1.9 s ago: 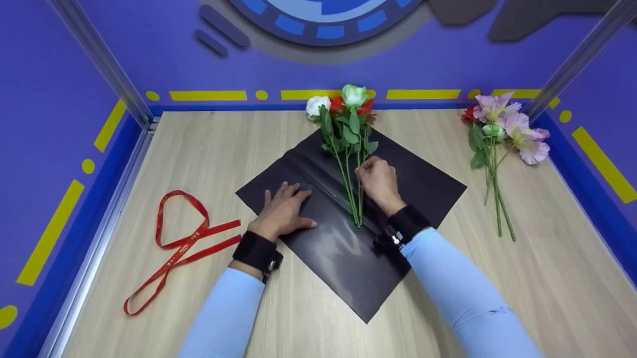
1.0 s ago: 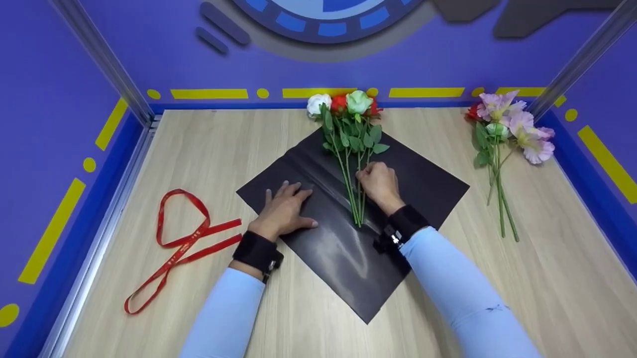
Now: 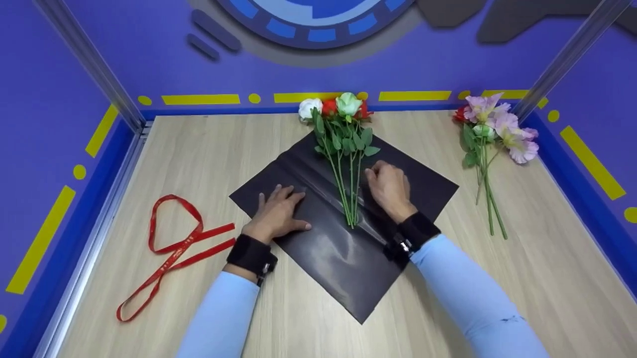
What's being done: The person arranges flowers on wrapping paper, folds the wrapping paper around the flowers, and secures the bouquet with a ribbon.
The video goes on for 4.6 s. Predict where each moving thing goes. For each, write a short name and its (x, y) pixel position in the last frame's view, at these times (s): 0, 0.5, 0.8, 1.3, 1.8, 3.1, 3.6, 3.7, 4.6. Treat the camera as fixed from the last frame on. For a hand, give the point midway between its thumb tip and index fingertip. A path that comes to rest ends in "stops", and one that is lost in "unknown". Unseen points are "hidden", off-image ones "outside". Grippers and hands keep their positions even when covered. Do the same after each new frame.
pale green rose with bare stem: (486, 163) (486, 163) (486, 163) (486, 163) (485, 165) (440, 134) (403, 136) (397, 136) (363, 152)
right hand: (373, 176) (406, 178) (428, 182) (479, 191) (489, 205) (440, 180) (404, 183) (397, 182) (363, 182)

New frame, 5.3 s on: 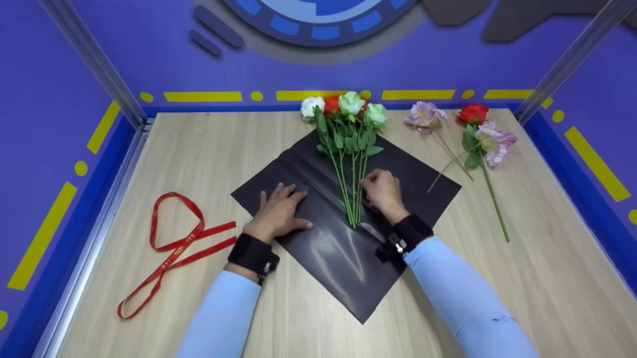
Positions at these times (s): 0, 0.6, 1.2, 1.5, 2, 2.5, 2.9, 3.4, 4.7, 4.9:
red rose with leafy stem: (479, 159) (479, 159) (479, 159) (479, 159) (479, 159) (479, 159) (479, 159) (481, 161) (480, 144) (478, 143)
pink flower with thin stem: (488, 148) (488, 148) (488, 148) (488, 148) (488, 148) (488, 148) (488, 148) (488, 148) (493, 126) (463, 119)
right hand: (366, 185) (368, 185) (370, 185) (372, 184) (401, 184) (456, 185) (487, 189) (489, 194) (488, 176) (485, 175)

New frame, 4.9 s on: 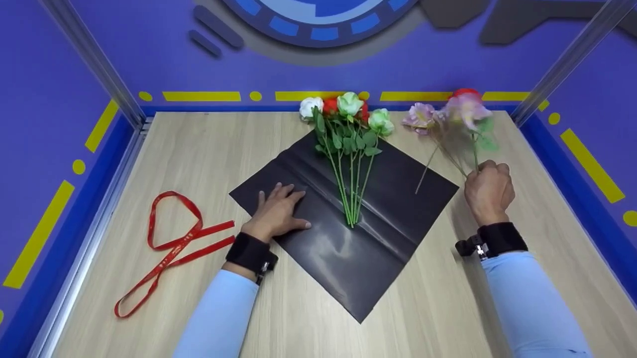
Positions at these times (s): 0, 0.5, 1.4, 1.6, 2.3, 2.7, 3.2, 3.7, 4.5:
red rose with leafy stem: (475, 143) (482, 137) (431, 115) (419, 115) (366, 141) stops
pink flower with thin stem: (461, 119) (439, 136) stops
right hand: (482, 176) (486, 172) (421, 169) (402, 169) (363, 177) (362, 179) (363, 178) (368, 177) (433, 177)

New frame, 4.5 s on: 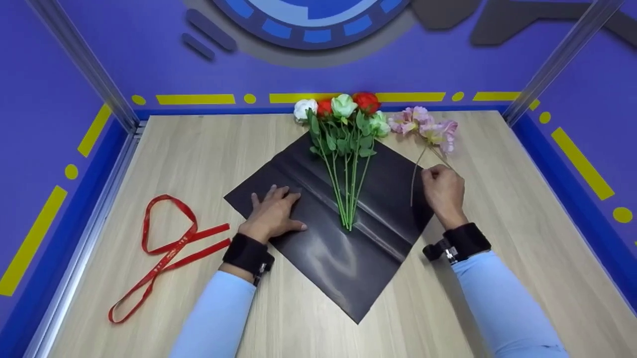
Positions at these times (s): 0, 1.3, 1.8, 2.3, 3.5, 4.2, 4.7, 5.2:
pink flower with thin stem: (434, 138) (431, 117) (353, 97) (356, 120) (321, 120) (319, 125) stops
right hand: (427, 177) (414, 172) (365, 162) (359, 182) (351, 176) (354, 178) (399, 171) (423, 173)

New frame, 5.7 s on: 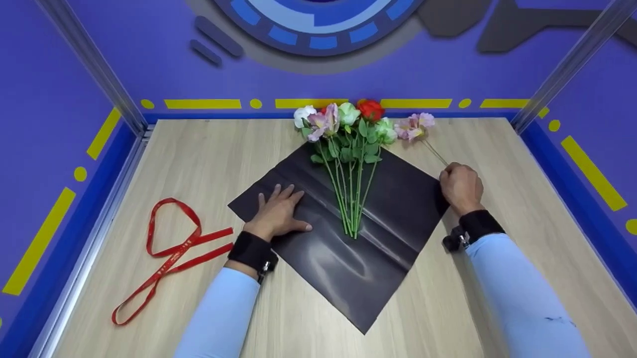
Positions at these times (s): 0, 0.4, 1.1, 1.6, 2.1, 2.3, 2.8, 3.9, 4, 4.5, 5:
pink flower with thin stem: (418, 132) (418, 132) (418, 135) (412, 111) (363, 112) (366, 122) (360, 129) stops
right hand: (447, 176) (449, 174) (448, 178) (422, 163) (365, 161) (362, 167) (365, 176) (379, 209) (381, 220) (402, 251) (408, 254)

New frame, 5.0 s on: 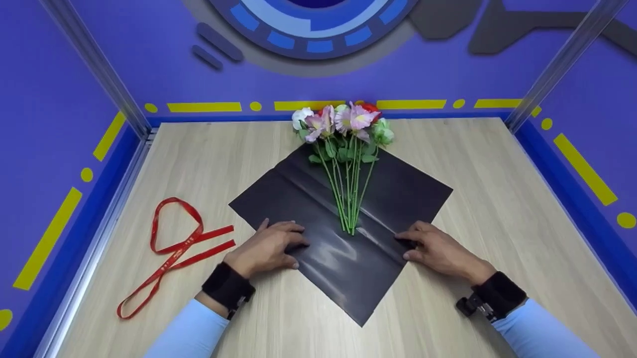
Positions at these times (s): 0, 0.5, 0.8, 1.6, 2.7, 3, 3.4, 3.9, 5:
black wrapping paper sheet: (341, 219) (341, 217) (341, 213) (341, 201) stops
left hand: (306, 259) (307, 247) (303, 239) (300, 230) (297, 232) (294, 231) (287, 229) (281, 230) (342, 233)
right hand: (403, 249) (401, 255) (402, 250) (402, 224) (413, 236) (414, 236) (414, 236) (413, 236) (411, 231)

